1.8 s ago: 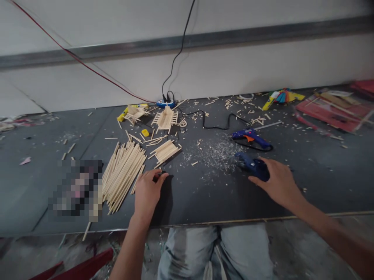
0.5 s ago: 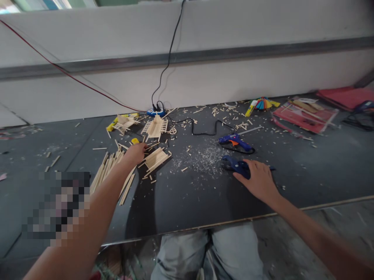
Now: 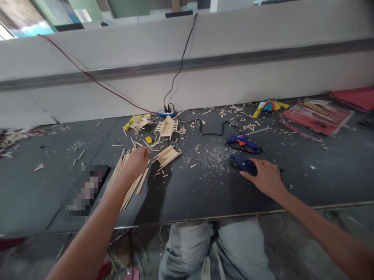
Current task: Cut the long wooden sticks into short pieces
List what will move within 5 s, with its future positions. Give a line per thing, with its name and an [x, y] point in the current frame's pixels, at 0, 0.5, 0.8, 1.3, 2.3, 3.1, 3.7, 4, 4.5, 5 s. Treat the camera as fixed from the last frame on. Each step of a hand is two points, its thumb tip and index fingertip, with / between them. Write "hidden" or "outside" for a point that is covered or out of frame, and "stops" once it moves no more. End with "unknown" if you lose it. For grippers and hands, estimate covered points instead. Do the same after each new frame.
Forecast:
wooden stick: [153, 150] [173, 173] [173, 170] [174, 173] [184, 166] [208, 172] [205, 170] [205, 173] [202, 173] [199, 171]
left hand: [149, 152]/[150, 154] [165, 175]/[167, 177] [165, 174]/[166, 175] [166, 175]/[168, 177] [179, 171]/[179, 173] [207, 182]/[202, 177] [206, 183]/[209, 180] [212, 189]/[214, 185] [209, 187]/[212, 185] [205, 184]/[209, 181]
right hand: [243, 172]/[251, 160] [242, 167]/[248, 156] [242, 167]/[247, 155] [245, 166]/[250, 155] [227, 178]/[225, 174] [208, 184]/[206, 183] [213, 182]/[211, 184] [216, 179]/[214, 181] [212, 184]/[211, 180] [213, 182]/[212, 180]

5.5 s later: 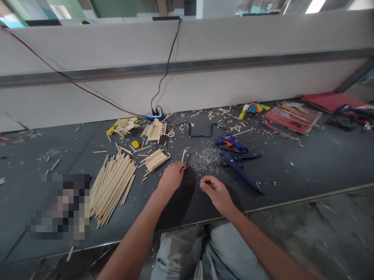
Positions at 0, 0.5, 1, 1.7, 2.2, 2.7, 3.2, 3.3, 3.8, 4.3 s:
wooden stick: [183, 157] [174, 139] [205, 166] [208, 174] [209, 175] [210, 172] [211, 174] stops
left hand: [182, 170]/[187, 169] [174, 151]/[177, 149] [198, 175]/[199, 171] [202, 186]/[204, 182] [200, 185]/[202, 182] [201, 186]/[205, 182] [203, 186]/[205, 183] [203, 186]/[205, 183] [205, 189]/[207, 190] [205, 189]/[208, 192]

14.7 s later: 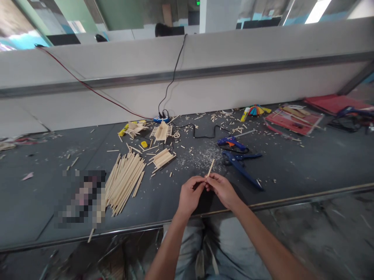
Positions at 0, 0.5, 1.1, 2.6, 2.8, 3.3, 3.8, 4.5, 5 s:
wooden stick: [210, 168] [210, 168] [210, 168] [210, 168] [207, 166] [203, 159] [203, 160] [208, 161] [205, 164]
left hand: [204, 184]/[207, 181] [204, 183]/[207, 181] [204, 182]/[207, 180] [204, 183]/[207, 180] [203, 182]/[205, 178] [198, 180]/[200, 174] [197, 180]/[199, 174] [202, 179]/[201, 174] [201, 182]/[205, 185]
right hand: [208, 179]/[206, 179] [208, 178]/[206, 180] [208, 178]/[206, 180] [207, 178]/[206, 179] [205, 176]/[204, 178] [201, 171]/[200, 173] [200, 171]/[200, 174] [204, 171]/[205, 176] [200, 173]/[201, 177]

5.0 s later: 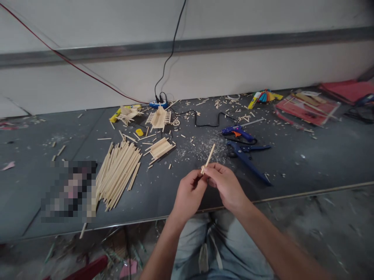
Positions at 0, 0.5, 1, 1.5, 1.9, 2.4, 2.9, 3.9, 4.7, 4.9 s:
wooden stick: [209, 157] [209, 158] [206, 156] [208, 159] [211, 157] [209, 158] [208, 158] [203, 156] [200, 154] [200, 154]
left hand: [205, 178]/[209, 181] [200, 173]/[205, 183] [199, 172]/[204, 182] [201, 174]/[207, 182] [202, 176]/[203, 171] [200, 177]/[202, 170] [200, 179]/[204, 174] [198, 178]/[199, 173] [194, 177]/[194, 173] [193, 177]/[194, 172]
right hand: [204, 169]/[204, 173] [202, 169]/[201, 172] [201, 170]/[199, 171] [203, 170]/[202, 174] [204, 167]/[202, 170] [203, 168]/[201, 172] [204, 170]/[202, 173] [200, 169]/[199, 173] [196, 169]/[194, 172] [196, 169]/[194, 171]

